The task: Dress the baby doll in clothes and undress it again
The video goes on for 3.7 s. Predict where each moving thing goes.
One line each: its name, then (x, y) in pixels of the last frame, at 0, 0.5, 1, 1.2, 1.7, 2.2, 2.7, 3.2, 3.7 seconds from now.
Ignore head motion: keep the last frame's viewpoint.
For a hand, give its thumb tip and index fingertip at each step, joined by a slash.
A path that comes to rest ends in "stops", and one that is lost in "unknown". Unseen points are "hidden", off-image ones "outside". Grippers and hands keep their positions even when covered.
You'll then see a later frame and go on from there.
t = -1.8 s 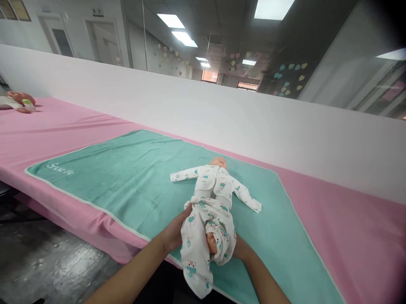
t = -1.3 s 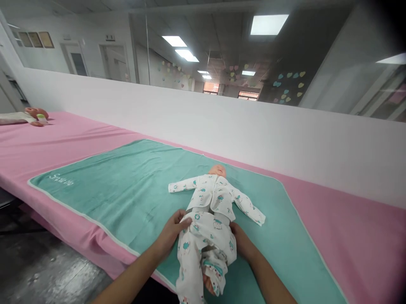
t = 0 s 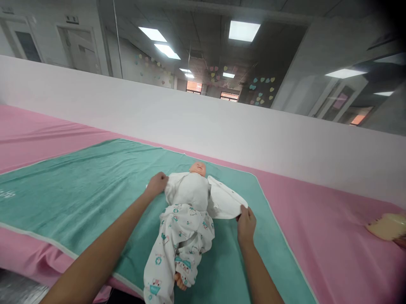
white patterned baby pants: (182, 238) (182, 238) (182, 239) (182, 242) (186, 237) (189, 240) (186, 237) (187, 233) (186, 227)
left hand: (170, 180)/(170, 184) (156, 192)/(163, 186) (177, 205)/(171, 206) (175, 211)/(174, 209) (178, 201)/(174, 217) unknown
right hand: (238, 206)/(236, 214) (249, 213)/(252, 219) (203, 220)/(206, 222) (203, 212)/(205, 216) (204, 200)/(202, 201) (206, 201)/(213, 186) (203, 204)/(209, 188) (204, 201)/(204, 191) (205, 197)/(205, 202)

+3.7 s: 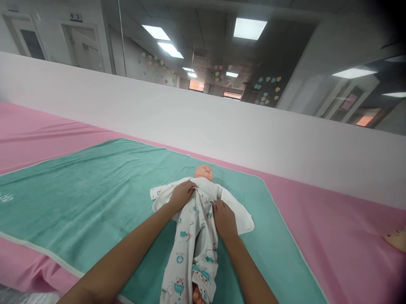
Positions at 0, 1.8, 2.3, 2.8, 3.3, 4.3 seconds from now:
white patterned baby pants: (193, 236) (202, 238) (201, 237) (198, 239) (198, 239) (201, 225)
right hand: (214, 204)/(214, 209) (215, 206)/(218, 206) (212, 204)/(211, 195) unknown

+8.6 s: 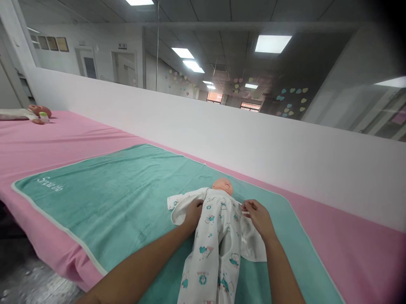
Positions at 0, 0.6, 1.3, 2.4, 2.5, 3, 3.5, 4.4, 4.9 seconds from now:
white patterned baby pants: (216, 242) (215, 242) (213, 240) (211, 254) (213, 252) (213, 247) (212, 250) (213, 262) (212, 257)
left hand: (207, 207)/(208, 206) (208, 201)/(208, 200) (206, 195)/(208, 193) (203, 276)/(210, 273) outside (213, 303)/(216, 295) outside outside outside
right hand: (244, 203)/(242, 204) (235, 209)/(235, 210) (235, 203)/(235, 207) (233, 233)/(236, 214) stops

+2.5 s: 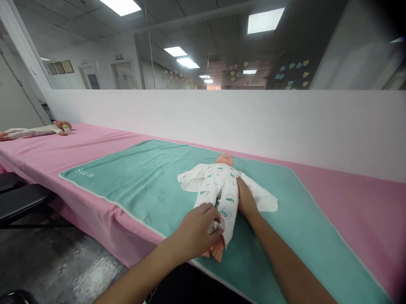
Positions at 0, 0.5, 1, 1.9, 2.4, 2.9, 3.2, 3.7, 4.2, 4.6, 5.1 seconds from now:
white patterned baby pants: (217, 201) (218, 200) (216, 201) (217, 206) (216, 206) (217, 206) (214, 206) stops
left hand: (217, 229)/(218, 225) (218, 228)/(221, 225) (210, 230)/(215, 227) (214, 238)/(216, 249) (220, 250)/(229, 253) (229, 261)/(235, 258) (213, 248)/(219, 254) (205, 252)/(208, 251) (204, 228)/(206, 228) (217, 183)/(210, 182) (203, 172)/(202, 178)
right hand: (236, 192)/(237, 179) (237, 194)/(237, 180) (235, 193)/(236, 180) (234, 193)/(236, 180) (235, 193)/(236, 180) (235, 193)/(236, 180) (240, 186)/(236, 183) (224, 193)/(231, 197) (221, 189)/(228, 192) (224, 192)/(229, 195) (225, 189)/(227, 195)

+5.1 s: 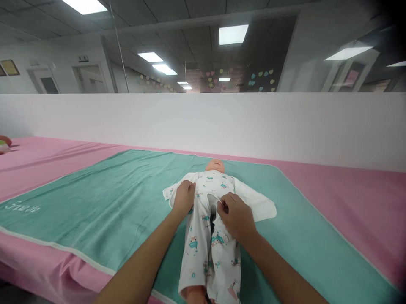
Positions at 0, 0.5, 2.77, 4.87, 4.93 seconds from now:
white patterned baby pants: (211, 227) (211, 229) hidden (216, 205) (216, 205)
left hand: (194, 183)/(193, 191) (204, 203)/(211, 190) unknown
right hand: (222, 202)/(226, 209) (221, 202)/(218, 190) unknown

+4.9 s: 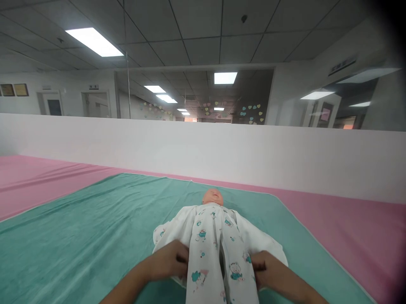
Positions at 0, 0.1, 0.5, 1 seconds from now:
right hand: (249, 268)/(249, 279) (251, 248)/(253, 261) (268, 243)/(282, 257) unknown

